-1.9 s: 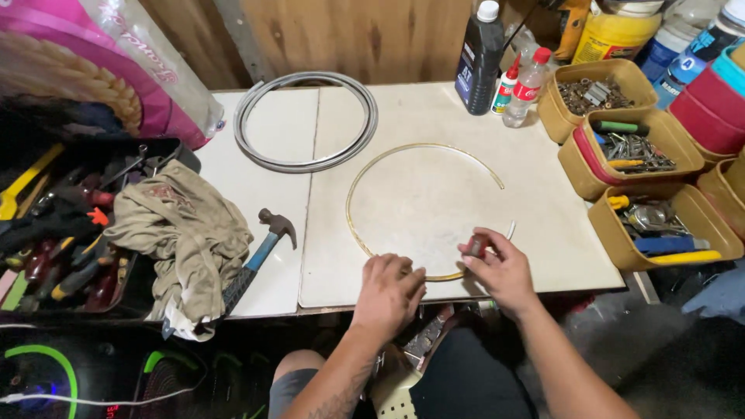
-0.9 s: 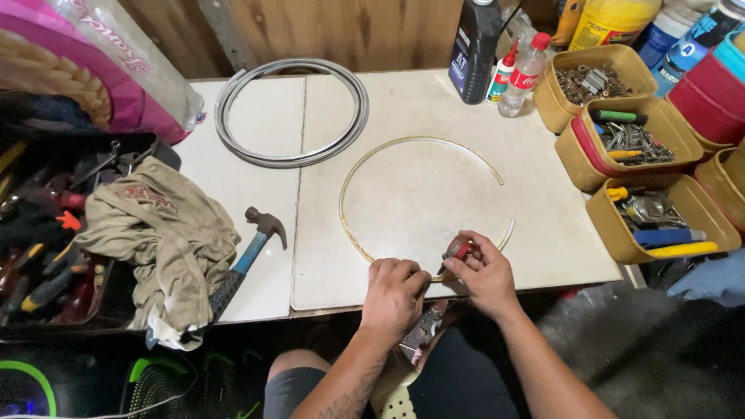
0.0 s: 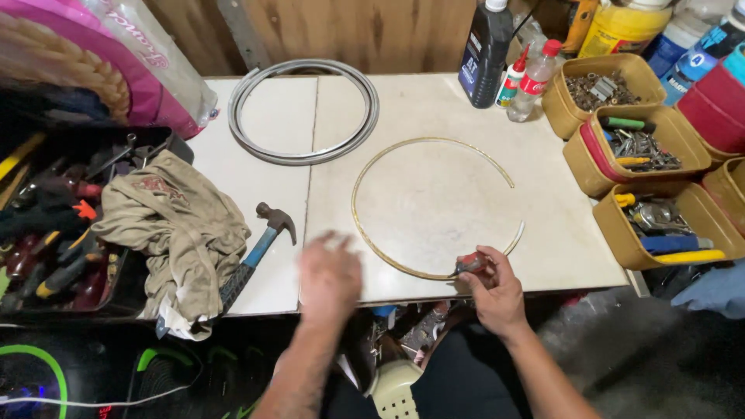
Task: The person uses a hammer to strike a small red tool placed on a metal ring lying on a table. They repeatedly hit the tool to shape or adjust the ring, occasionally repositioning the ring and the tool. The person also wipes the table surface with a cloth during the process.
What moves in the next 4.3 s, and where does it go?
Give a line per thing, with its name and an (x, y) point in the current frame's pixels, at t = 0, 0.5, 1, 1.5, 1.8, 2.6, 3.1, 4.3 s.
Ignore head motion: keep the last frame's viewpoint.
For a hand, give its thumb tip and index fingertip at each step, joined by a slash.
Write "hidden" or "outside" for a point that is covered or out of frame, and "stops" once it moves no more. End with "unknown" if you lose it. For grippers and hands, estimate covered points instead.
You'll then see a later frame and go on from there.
claw hammer with blue handle: (260, 248) (261, 247) (321, 243) (448, 274) (460, 278) (439, 257) (403, 249) (428, 259)
stubby red screwdriver: (469, 264) (466, 263) (463, 264) (464, 264) (460, 259) (462, 261) (466, 242) (454, 255)
left hand: (350, 253)/(349, 253) (259, 264)/(252, 248) (336, 276)/(321, 238) (433, 311)/(436, 268) (442, 321)/(448, 276) (426, 297)/(426, 254) (393, 284)/(391, 249) (412, 299)/(416, 260)
right hand: (462, 275)/(477, 249) (455, 273)/(472, 249) (456, 277)/(469, 246) (453, 277)/(459, 254) (458, 274)/(454, 258) (453, 272)/(455, 257) (456, 254)/(462, 237) (443, 266)/(450, 256)

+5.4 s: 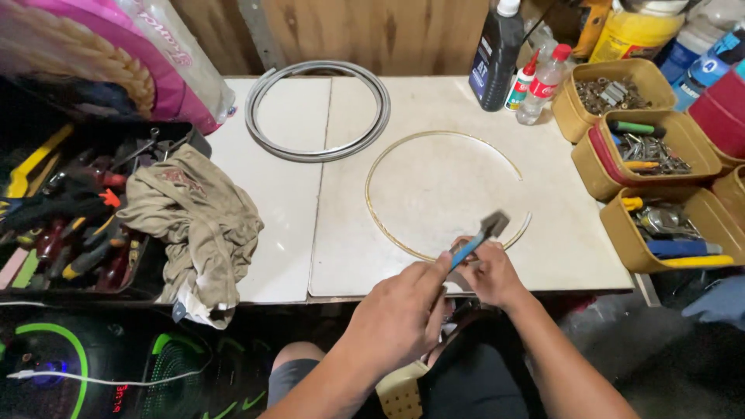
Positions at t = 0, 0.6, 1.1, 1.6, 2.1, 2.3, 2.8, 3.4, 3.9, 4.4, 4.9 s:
claw hammer with blue handle: (462, 253) (393, 266) (390, 272) (395, 269) (397, 269) (397, 269) (396, 270) (398, 274) (440, 266) (449, 256) (441, 261)
stubby red screwdriver: (463, 258) (463, 249) (463, 248) (471, 247) (453, 249) (457, 234) (458, 247) (452, 249) (458, 251) stops
left hand: (443, 300)/(449, 254) (383, 295)/(381, 269) (383, 300)/(380, 273) (386, 304)/(384, 273) (390, 304)/(386, 273) (391, 304)/(386, 274) (389, 306)/(386, 275) (389, 308)/(388, 280) (425, 303)/(430, 268) (434, 301)/(438, 256) (421, 303)/(425, 263)
right hand: (460, 264)/(460, 265) (453, 260)/(455, 247) (453, 260)/(455, 247) (461, 255)/(462, 246) (449, 261)/(446, 239) (450, 243)/(455, 224) (451, 256)/(457, 237) (449, 261)/(448, 240) (448, 262)/(447, 240) (453, 265)/(447, 244) (443, 262)/(446, 242)

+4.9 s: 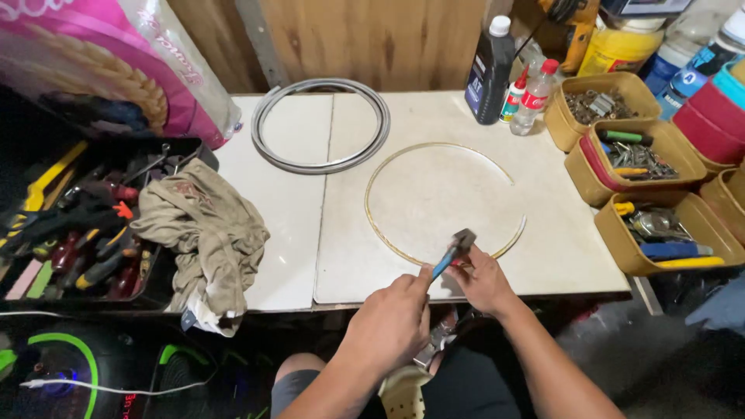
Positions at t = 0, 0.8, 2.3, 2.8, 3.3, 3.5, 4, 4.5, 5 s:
claw hammer with blue handle: (443, 263) (399, 259) (383, 277) (394, 271) (449, 250) (445, 253) (441, 265) (389, 280) (390, 281)
left hand: (425, 304)/(429, 265) (392, 289)/(390, 261) (378, 308)/(374, 281) (389, 303)/(384, 272) (428, 302)/(432, 252) (423, 298)/(428, 253) (421, 304)/(428, 267) (380, 314)/(378, 284) (380, 314)/(378, 284)
right hand: (446, 266)/(448, 247) (452, 263)/(455, 243) (448, 271)/(454, 255) (444, 263)/(450, 250) (453, 269)/(450, 260) (447, 268)/(450, 253) (446, 268)/(446, 263) (444, 267)/(452, 251) (444, 265)/(449, 249)

